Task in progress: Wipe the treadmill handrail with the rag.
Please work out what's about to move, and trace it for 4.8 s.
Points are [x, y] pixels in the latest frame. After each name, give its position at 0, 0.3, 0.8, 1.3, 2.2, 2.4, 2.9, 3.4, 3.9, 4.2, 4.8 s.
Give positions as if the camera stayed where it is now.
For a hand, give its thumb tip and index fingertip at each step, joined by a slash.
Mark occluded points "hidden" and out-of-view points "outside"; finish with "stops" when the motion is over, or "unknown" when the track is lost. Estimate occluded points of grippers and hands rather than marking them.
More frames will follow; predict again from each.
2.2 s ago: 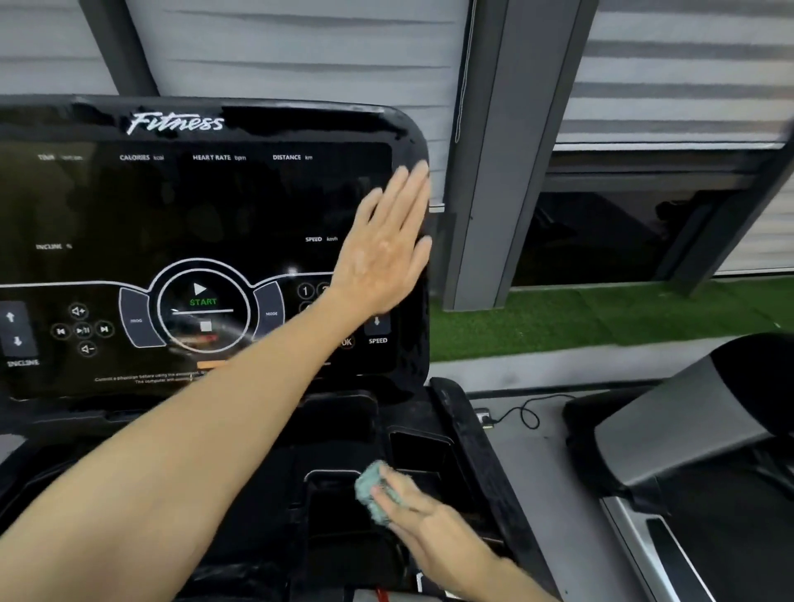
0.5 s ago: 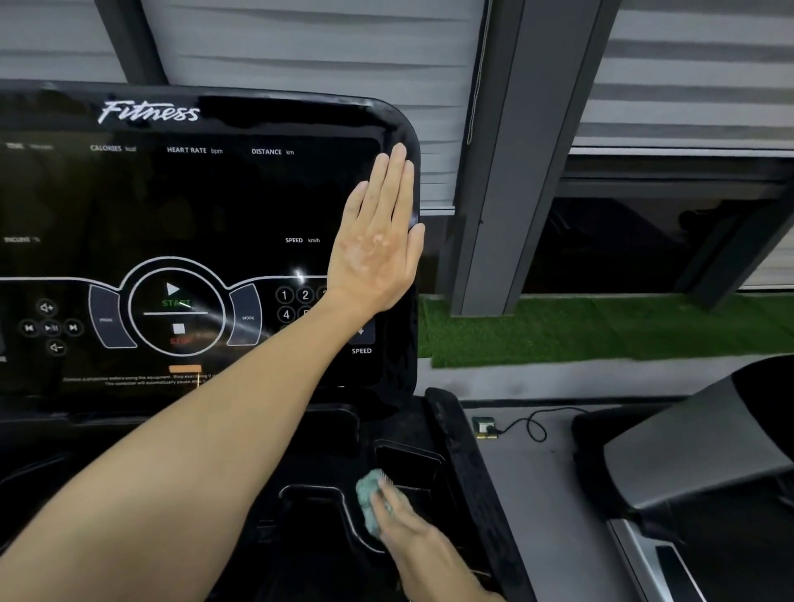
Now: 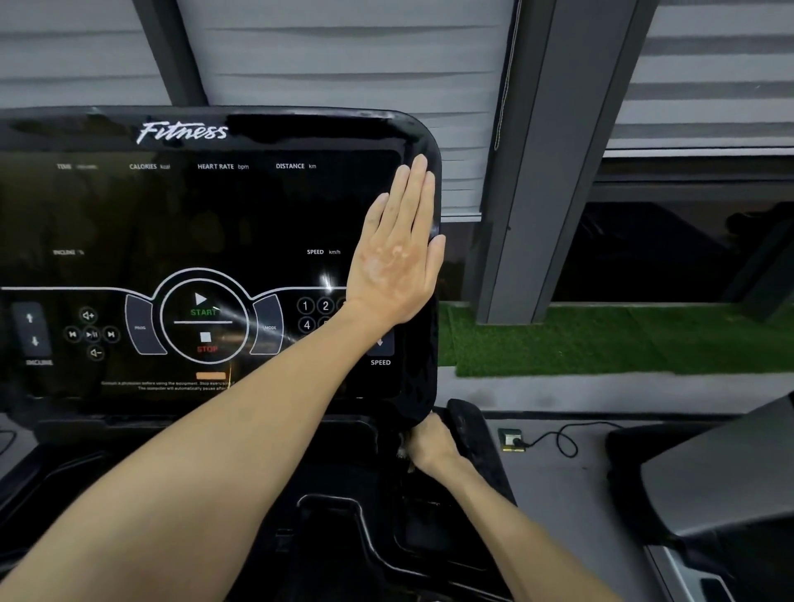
green woven rag: [404, 452] [395, 465] [418, 465] [420, 454] [463, 464] [442, 419] [464, 479] [438, 412] [464, 475] [462, 472] [456, 454]
left hand: [436, 232]/[420, 172] [435, 231]/[420, 172] [435, 232]/[420, 171] [435, 231]/[421, 171] [437, 231]/[421, 170] [437, 231]/[423, 169] [436, 230]/[422, 170] [436, 232]/[422, 170] [454, 311]/[453, 256] [444, 336]/[451, 283] [442, 335]/[450, 283]
right hand: [411, 420]/[406, 421] [400, 458]/[384, 440] [427, 447]/[414, 410] [434, 460]/[421, 413] [471, 462]/[477, 434] [451, 416]/[459, 402] [472, 477]/[473, 443] [449, 410]/[451, 406] [474, 470]/[482, 439] [473, 471]/[478, 440] [466, 454]/[473, 425]

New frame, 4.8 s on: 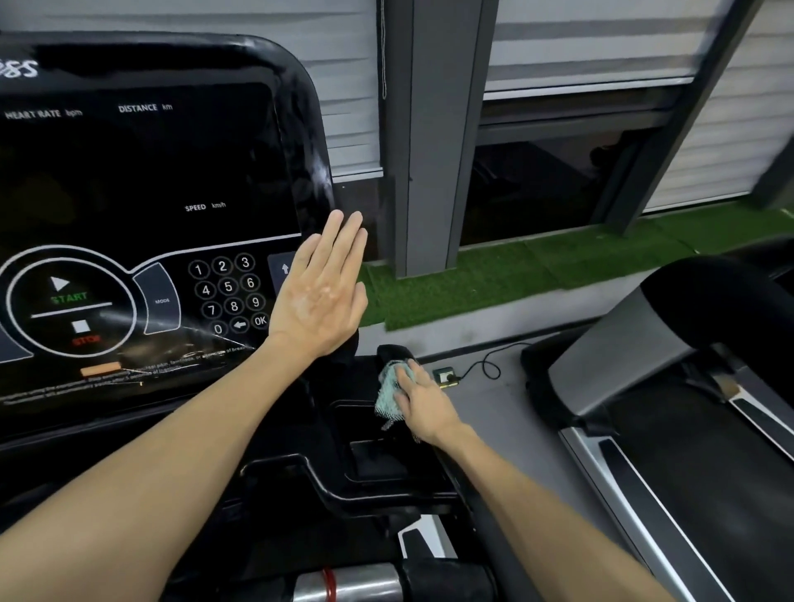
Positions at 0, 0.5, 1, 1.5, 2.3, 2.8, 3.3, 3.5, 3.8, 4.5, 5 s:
green woven rag: [391, 391] [426, 450] [431, 458] [428, 454] [450, 498] [446, 491] [442, 491] [426, 456] [409, 361] [269, 355] [238, 384]
left hand: [354, 278]/[352, 225] [355, 279]/[351, 230] [356, 278]/[351, 228] [355, 276]/[348, 222] [361, 329]/[344, 274] [360, 330]/[343, 273] [359, 333]/[342, 275] [363, 336]/[358, 289] [408, 342]/[406, 314] [234, 277]/[268, 297] [210, 328]/[244, 322]
right hand: [400, 388]/[402, 362] [435, 453]/[435, 425] [447, 468]/[441, 437] [444, 454]/[445, 429] [464, 503]/[460, 470] [459, 488]/[456, 456] [457, 486]/[449, 461] [442, 437]/[424, 438] [432, 340]/[407, 331] [284, 256]/[287, 299] [231, 290]/[239, 291]

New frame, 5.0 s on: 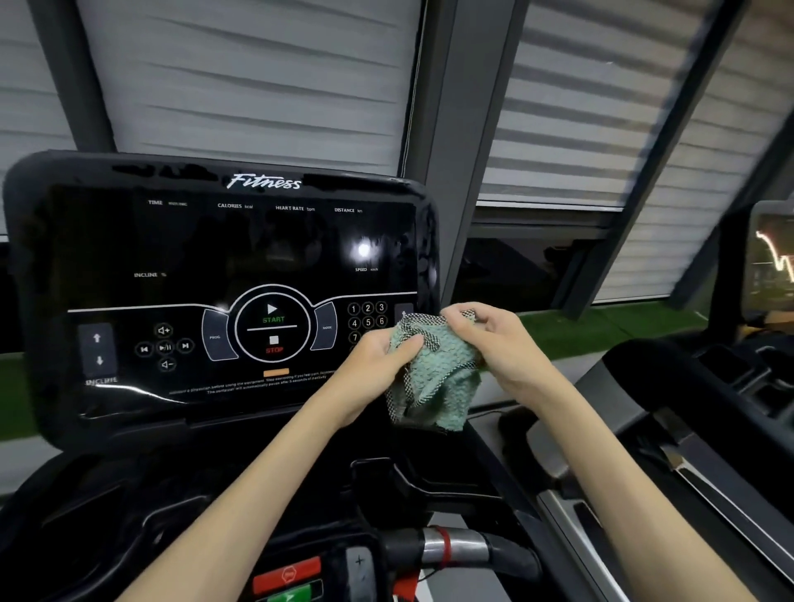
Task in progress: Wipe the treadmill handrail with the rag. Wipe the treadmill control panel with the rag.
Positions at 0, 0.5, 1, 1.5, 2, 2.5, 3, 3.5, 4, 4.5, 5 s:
green woven rag: [434, 370] [429, 360] [445, 364] [439, 384] [441, 391] [437, 389] [450, 402] [475, 428] [486, 474] [558, 543] [518, 573]
left hand: [420, 337]/[434, 336] [433, 311]/[448, 312] [418, 291]/[425, 290] [442, 382]/[440, 332] [436, 355]/[430, 369] [452, 414]/[418, 350] [411, 379]/[423, 395] [430, 424]/[464, 409] [406, 507]/[385, 476] [396, 585]/[354, 521] [389, 593]/[354, 519]
right hand: [446, 316]/[437, 318] [446, 367]/[437, 350] [470, 328]/[473, 320] [464, 385]/[446, 331] [461, 360]/[446, 367] [455, 396]/[438, 379] [481, 400]/[492, 403] [496, 437]/[479, 408] [497, 469]/[489, 458] [562, 544]/[554, 535] outside/[524, 553]

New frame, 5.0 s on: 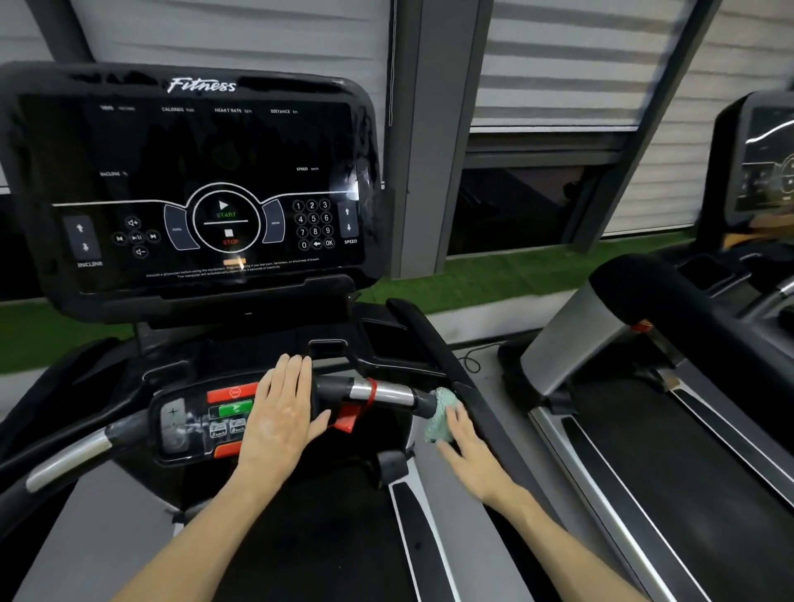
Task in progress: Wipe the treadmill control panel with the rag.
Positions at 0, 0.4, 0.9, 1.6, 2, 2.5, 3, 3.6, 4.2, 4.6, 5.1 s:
green woven rag: [440, 416] [437, 419] [430, 414] [440, 415] [374, 397] [438, 417] [398, 403] [364, 393] [326, 392] [325, 390] [320, 396]
left hand: [323, 417]/[295, 366] [326, 410]/[296, 365] [324, 408]/[298, 363] [321, 412]/[297, 366] [321, 411]/[297, 365] [321, 410]/[298, 364] [323, 411]/[297, 363] [320, 413]/[284, 357] [306, 422]/[268, 367] stops
right hand: [439, 440]/[449, 404] [441, 417]/[440, 390] [436, 412]/[435, 381] [446, 413]/[433, 386] [388, 405]/[377, 372] [447, 413]/[436, 393] [402, 390]/[391, 380] [377, 390]/[365, 382] [334, 392]/[318, 375] [334, 413]/[320, 378] [325, 399]/[314, 368]

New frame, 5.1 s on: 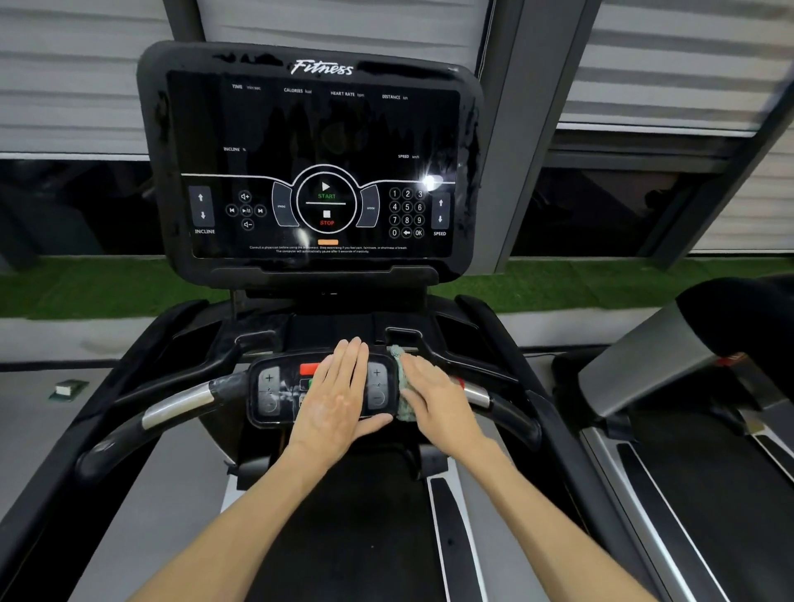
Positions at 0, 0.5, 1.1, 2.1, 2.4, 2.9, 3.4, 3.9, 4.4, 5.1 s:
green woven rag: [402, 385] [408, 391] [482, 409] [454, 393] [364, 377] [378, 395] [374, 360] [393, 368] [386, 373] [381, 390]
left hand: [387, 414]/[353, 349] [386, 417]/[353, 350] [387, 416]/[350, 349] [377, 407]/[342, 351] [306, 413]/[274, 361] [312, 409]/[280, 359] [353, 336]/[346, 328] [337, 360]/[336, 330] [317, 431]/[287, 349] [313, 434]/[286, 349]
right hand: [406, 388]/[398, 357] [416, 380]/[402, 355] [492, 401]/[480, 384] [474, 377]/[447, 365] [371, 390]/[366, 351] [385, 373]/[378, 359] [394, 331]/[365, 335] [397, 351]/[394, 337] [382, 402]/[383, 368] [395, 417]/[379, 385]

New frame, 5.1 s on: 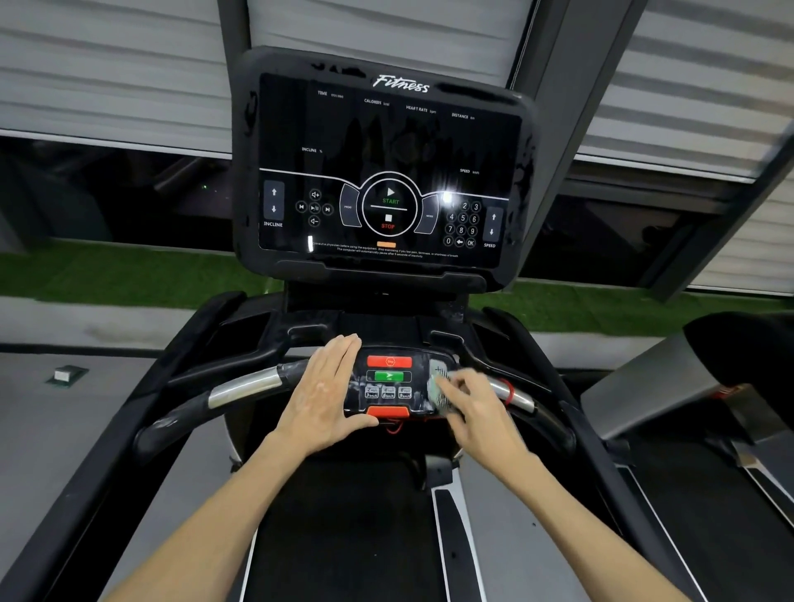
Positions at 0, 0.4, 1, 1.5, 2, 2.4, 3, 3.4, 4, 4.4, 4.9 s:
green woven rag: [439, 386] [441, 398] [431, 387] [423, 394] [404, 393] [387, 380] [379, 398] [369, 365] [351, 383] [343, 374] [333, 367]
left hand: [375, 423]/[354, 340] [382, 412]/[355, 336] [318, 394]/[288, 357] [318, 395]/[287, 357] [318, 398]/[288, 355] [318, 398]/[288, 356] [318, 399]/[288, 356] [318, 401]/[288, 353] [318, 401]/[288, 354] [319, 399]/[290, 354] [313, 402]/[287, 351]
right hand: [452, 413]/[438, 381] [445, 436]/[437, 395] [431, 427]/[420, 383] [423, 427]/[412, 391] [414, 432]/[397, 389] [404, 413]/[380, 373] [400, 434]/[366, 396] [397, 392]/[357, 355] [390, 412]/[342, 379] [374, 397]/[332, 363] [359, 387]/[320, 354]

